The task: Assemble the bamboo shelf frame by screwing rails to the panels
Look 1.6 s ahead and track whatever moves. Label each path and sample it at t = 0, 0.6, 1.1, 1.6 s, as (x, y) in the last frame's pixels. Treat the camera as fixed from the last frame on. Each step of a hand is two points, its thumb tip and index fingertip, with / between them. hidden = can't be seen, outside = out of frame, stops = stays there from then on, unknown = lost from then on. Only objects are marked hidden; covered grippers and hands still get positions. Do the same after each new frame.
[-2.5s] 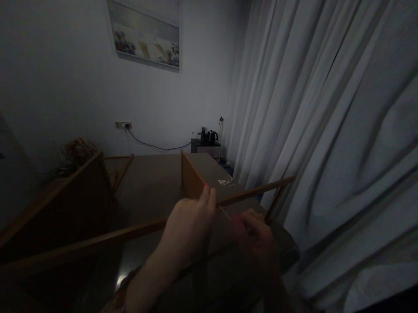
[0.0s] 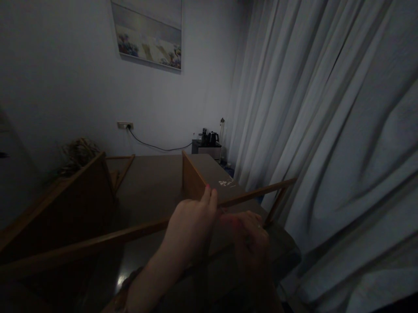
red-handled screwdriver: (235, 223) (254, 238) (236, 241) (236, 236)
left hand: (209, 211)/(214, 191) (212, 211)/(214, 192) (182, 261)/(189, 233) outside
right hand: (234, 221)/(223, 224) (255, 236)/(246, 246) (241, 235)/(234, 243) (236, 237)/(232, 240)

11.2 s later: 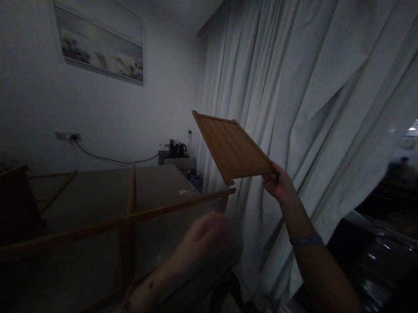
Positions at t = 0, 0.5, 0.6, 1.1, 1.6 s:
square bamboo shelf panel: (232, 148) (222, 161) (220, 164) (210, 183) (207, 192)
left hand: (222, 222)/(229, 225) (190, 217)/(190, 221) (191, 214)/(191, 213) (213, 212)/(207, 196) (220, 211)/(208, 195)
right hand: (270, 161)/(274, 169) (241, 158)/(238, 165) (237, 161)/(236, 167) (223, 175)/(225, 177) (218, 180)/(221, 183)

